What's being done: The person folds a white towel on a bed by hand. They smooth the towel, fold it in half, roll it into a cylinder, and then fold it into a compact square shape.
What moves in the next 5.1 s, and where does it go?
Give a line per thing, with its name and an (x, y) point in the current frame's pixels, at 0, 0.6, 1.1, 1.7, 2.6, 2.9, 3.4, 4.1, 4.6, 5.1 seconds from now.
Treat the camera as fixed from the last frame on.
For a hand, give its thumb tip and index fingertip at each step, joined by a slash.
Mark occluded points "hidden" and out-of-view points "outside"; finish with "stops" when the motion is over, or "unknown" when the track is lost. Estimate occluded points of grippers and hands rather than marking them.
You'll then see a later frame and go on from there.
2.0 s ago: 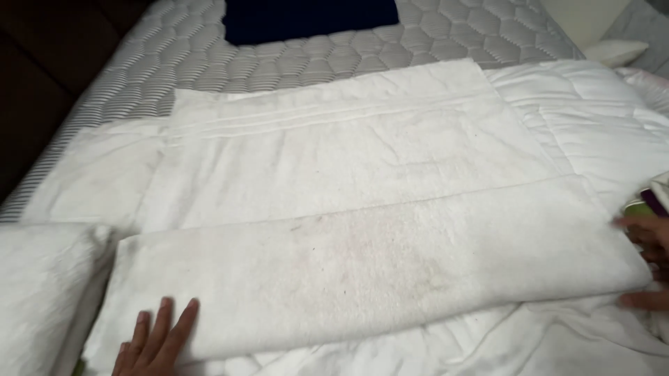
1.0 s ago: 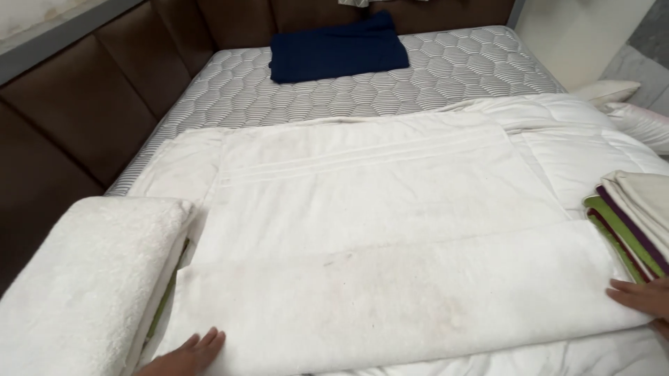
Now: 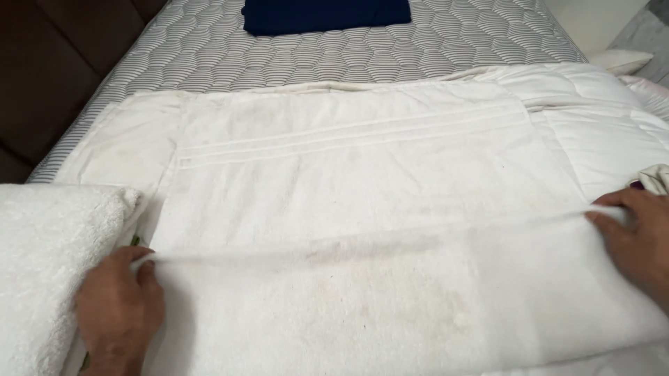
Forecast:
left hand: (147, 266)/(141, 256) (236, 281)/(204, 246) (323, 304)/(297, 258) (321, 304)/(281, 266) (371, 314)/(351, 265) (347, 320)/(322, 277) (366, 304)/(352, 259) (334, 284)/(318, 245) (276, 289)/(251, 252) (234, 296)/(212, 255)
right hand: (594, 214)/(606, 209) (528, 258)/(553, 221) (498, 276)/(512, 232) (500, 282)/(533, 246) (427, 309)/(445, 261) (415, 315)/(430, 262) (382, 301)/(388, 253) (367, 289)/(373, 243) (379, 279)/(398, 232) (316, 314)/(342, 255)

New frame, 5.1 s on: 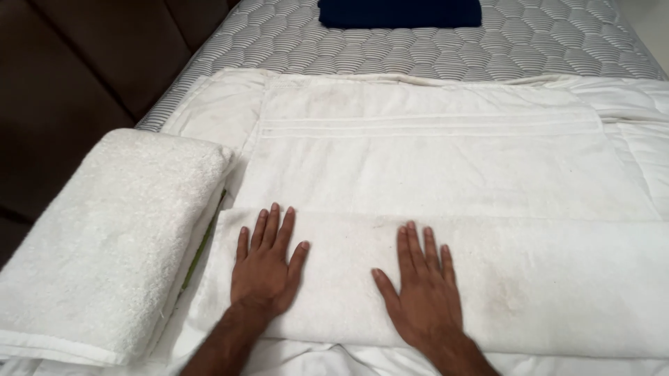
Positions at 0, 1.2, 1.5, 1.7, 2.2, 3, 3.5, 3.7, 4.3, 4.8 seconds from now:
left hand: (307, 244)/(290, 209) (277, 235)/(244, 209) (274, 252)/(256, 218) (273, 252)/(252, 221) (338, 245)/(319, 210) (324, 234)/(307, 199) (296, 224)/(287, 201) (310, 240)/(308, 210) (291, 224)/(262, 198) (264, 232)/(224, 209)
right hand: (375, 272)/(403, 226) (315, 280)/(349, 237) (294, 283)/(324, 242) (299, 303)/(316, 253) (403, 267)/(424, 227) (533, 254)/(579, 226) (581, 252)/(621, 228) (584, 255)/(630, 231) (611, 262)/(650, 240) (611, 264)/(663, 248)

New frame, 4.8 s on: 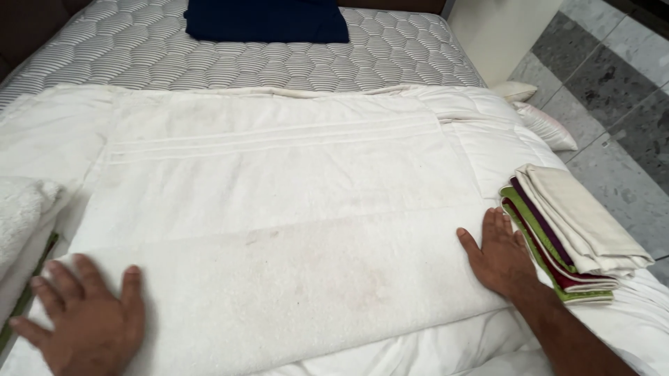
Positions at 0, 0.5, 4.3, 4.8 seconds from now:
white bath towel with woven stripes: (287, 217) (287, 217) (294, 207) (313, 226)
left hand: (133, 275)/(72, 260) (145, 298)/(99, 279) unknown
right hand: (462, 232)/(493, 212) (470, 250)/(497, 227) (512, 167)/(521, 165) (491, 214)/(508, 216)

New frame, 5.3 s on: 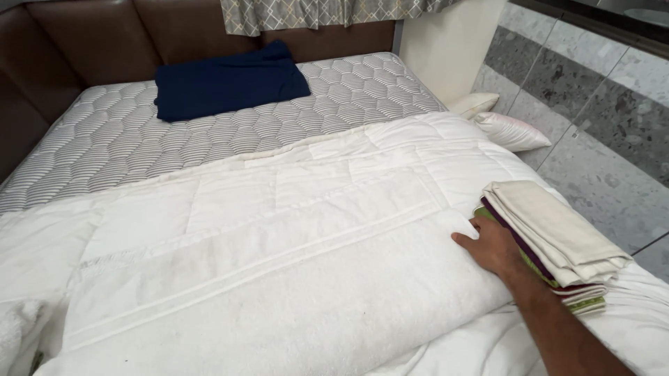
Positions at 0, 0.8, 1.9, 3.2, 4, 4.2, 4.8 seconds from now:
white bath towel with woven stripes: (293, 287) (277, 303) stops
right hand: (455, 233)/(470, 222) (418, 248)/(438, 222) (388, 284)/(399, 248) (370, 320)/(372, 279) (358, 318)/(372, 273) (366, 309)/(383, 268) (373, 291)/(381, 249)

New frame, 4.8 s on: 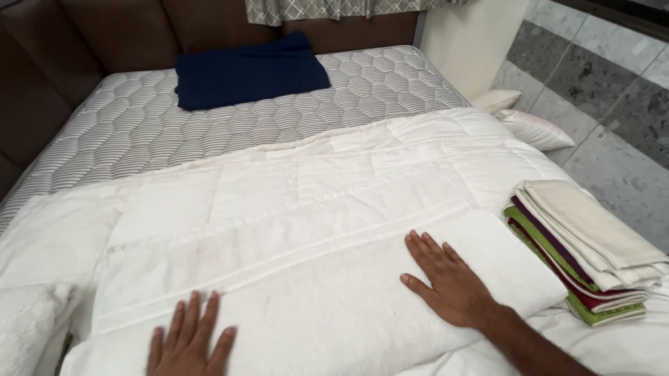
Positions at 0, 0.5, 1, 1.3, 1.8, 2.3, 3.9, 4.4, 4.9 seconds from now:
white bath towel with woven stripes: (314, 287) (314, 287) (314, 287) (314, 287) (314, 287) (314, 287) (321, 304) (301, 293) (307, 266)
left hand: (231, 328)/(212, 294) (214, 314)/(196, 283) (195, 316)/(164, 291) (204, 325)/(187, 293) (158, 351)/(151, 319) (131, 347)/(126, 310) outside outside (70, 290)/(38, 300)
right hand: (403, 277)/(410, 238) (410, 249)/(424, 216) (446, 233)/(471, 210) (433, 249)/(447, 221) (459, 241)/(474, 216) (476, 256)/(484, 225) (514, 265)/(505, 246) unknown

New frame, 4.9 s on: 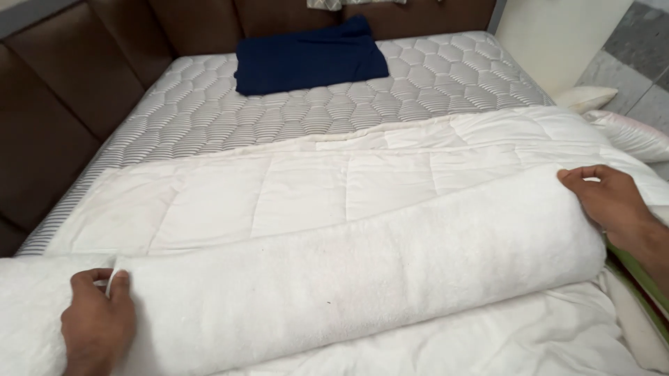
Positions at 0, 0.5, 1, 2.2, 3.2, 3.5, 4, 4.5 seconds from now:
white bath towel with woven stripes: (355, 280) (369, 277) (366, 275) (366, 289) stops
left hand: (127, 275)/(100, 280) (145, 281)/(117, 279) (137, 308)/(117, 318) (257, 290)/(245, 252) (270, 302)/(255, 266) (315, 301)/(300, 263) (251, 298)/(226, 260) (191, 309)/(148, 289)
right hand: (561, 175)/(570, 181) (548, 210)/(584, 210) (571, 225)/(584, 224) (491, 232)/(494, 200) (467, 260)/(470, 222) (453, 258)/(452, 221) (471, 256)/(486, 220) (505, 253)/(523, 220)

